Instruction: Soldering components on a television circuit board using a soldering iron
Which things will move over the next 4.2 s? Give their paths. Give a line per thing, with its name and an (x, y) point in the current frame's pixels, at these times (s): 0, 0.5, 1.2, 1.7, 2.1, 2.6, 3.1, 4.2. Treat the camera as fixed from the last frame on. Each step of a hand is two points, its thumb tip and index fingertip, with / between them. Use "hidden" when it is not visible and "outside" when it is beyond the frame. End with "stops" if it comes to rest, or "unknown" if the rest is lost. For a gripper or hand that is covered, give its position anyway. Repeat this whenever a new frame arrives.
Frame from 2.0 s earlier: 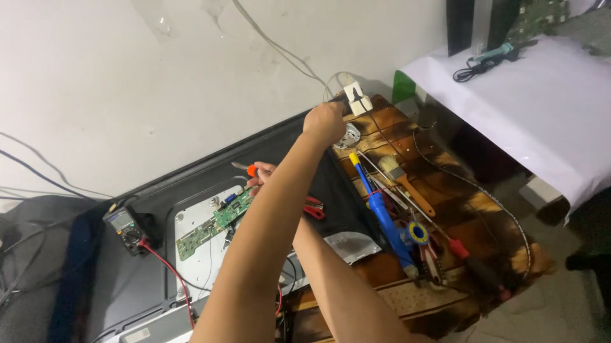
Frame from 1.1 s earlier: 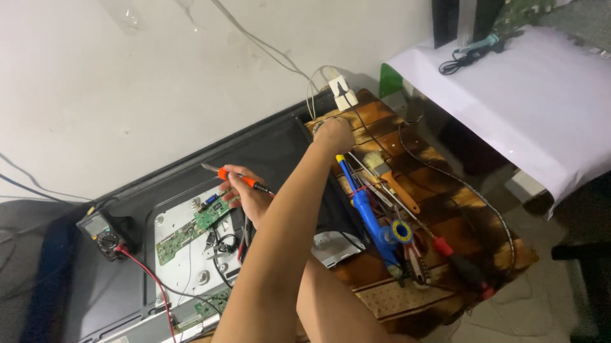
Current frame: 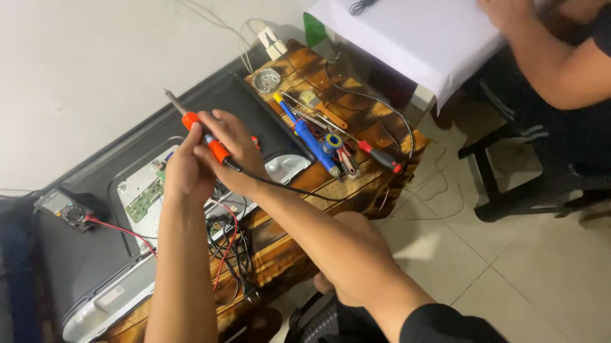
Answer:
orange soldering iron: (203, 133) (198, 151) (145, 164) (113, 169) (116, 180) (102, 193) (66, 216) (207, 162)
left hand: (196, 124)/(214, 123) (190, 145)/(210, 144) (143, 161)/(159, 157) (106, 165)/(124, 160) (109, 180)/(125, 172) (97, 191)/(113, 183) (62, 213)/(75, 204) (205, 155)/(220, 165)
right hand: (196, 150)/(201, 113) (399, 168)/(396, 167) (367, 145)/(367, 132) (365, 139)/(359, 138) (358, 145)/(348, 129) (353, 134)/(353, 126) (339, 130)/(341, 127) (221, 165)/(229, 147)

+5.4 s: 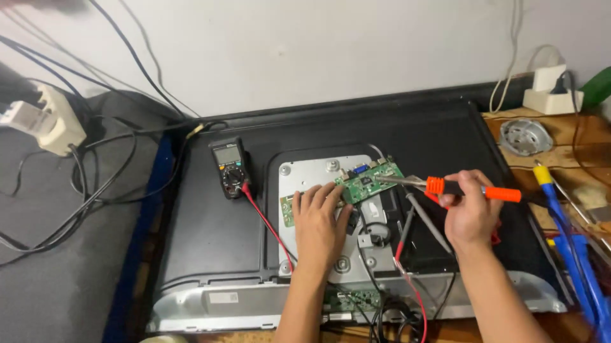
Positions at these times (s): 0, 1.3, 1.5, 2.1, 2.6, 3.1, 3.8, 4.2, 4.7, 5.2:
orange soldering iron: (455, 188) (436, 190) (435, 189) (435, 185) (437, 188) (442, 178) (451, 173) (448, 179) (433, 181) (433, 179)
right hand: (464, 176)/(454, 186) (441, 175)/(430, 184) (440, 173)/(429, 184) (436, 169)/(430, 184) (441, 171)/(431, 183) (454, 178)/(445, 170) (460, 170)/(456, 166) (453, 170)/(455, 179) (432, 172)/(432, 179) (432, 170)/(433, 178)

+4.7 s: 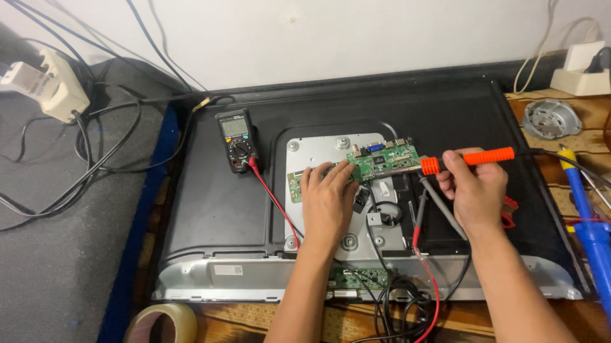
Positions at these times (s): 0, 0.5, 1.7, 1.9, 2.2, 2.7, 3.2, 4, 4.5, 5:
orange soldering iron: (449, 163) (449, 162) (449, 162) (471, 159) (466, 141) (472, 148) (587, 245) outside (487, 202) (426, 193)
blue solder wire spool: hidden hidden hidden hidden hidden outside outside (540, 280) (442, 256) (392, 229)
left hand: (355, 182)/(352, 165) (355, 182)/(352, 166) (355, 182)/(353, 166) (360, 182)/(354, 165) (351, 218)/(344, 199) (304, 338)/(288, 314) (305, 334)/(295, 315) (304, 339)/(298, 322) (430, 277)/(392, 221) (402, 227)/(407, 207)
right hand: (448, 154)/(448, 161) (448, 152)/(449, 160) (449, 151)/(447, 160) (473, 151)/(479, 155) (480, 146)/(464, 136) (481, 151)/(478, 134) (560, 252)/(573, 233) outside (459, 222)/(474, 192) (407, 208)/(421, 184)

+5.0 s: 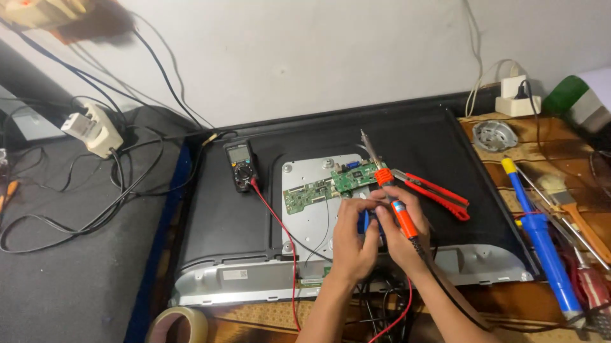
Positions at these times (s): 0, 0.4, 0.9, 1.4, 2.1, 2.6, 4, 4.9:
orange soldering iron: (391, 193) (389, 199) (415, 185) (417, 170) (415, 175) stops
blue solder wire spool: (367, 222) (364, 230) (366, 230) (317, 194) (322, 199) stops
left hand: (374, 220)/(376, 204) (372, 222)/(374, 221) (364, 229)/(368, 219) (327, 186)/(323, 186) (334, 194)/(330, 197) stops
right hand: (379, 207)/(387, 187) (379, 209)/(381, 195) (399, 196)/(412, 180) (427, 162)/(414, 163) (422, 164)/(412, 170) (419, 165)/(411, 171) stops

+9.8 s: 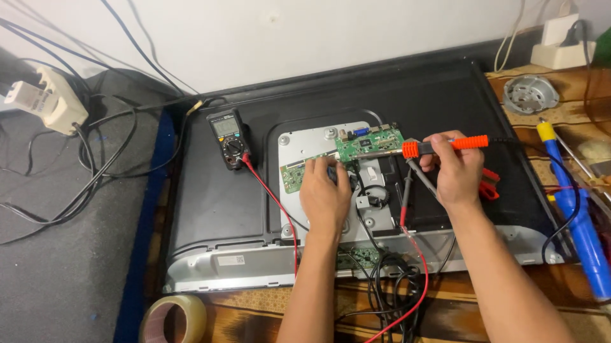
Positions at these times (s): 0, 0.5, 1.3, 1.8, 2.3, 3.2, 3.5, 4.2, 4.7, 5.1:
orange soldering iron: (428, 148) (428, 147) (427, 147) (429, 147) (426, 147) (434, 141) (435, 137) (430, 144) stops
right hand: (434, 136)/(426, 144) (436, 136)/(427, 144) (435, 136)/(427, 144) (437, 135)/(429, 143) (435, 135)/(427, 144) (446, 130)/(438, 133) (441, 132)/(440, 131) (435, 131)/(434, 140) stops

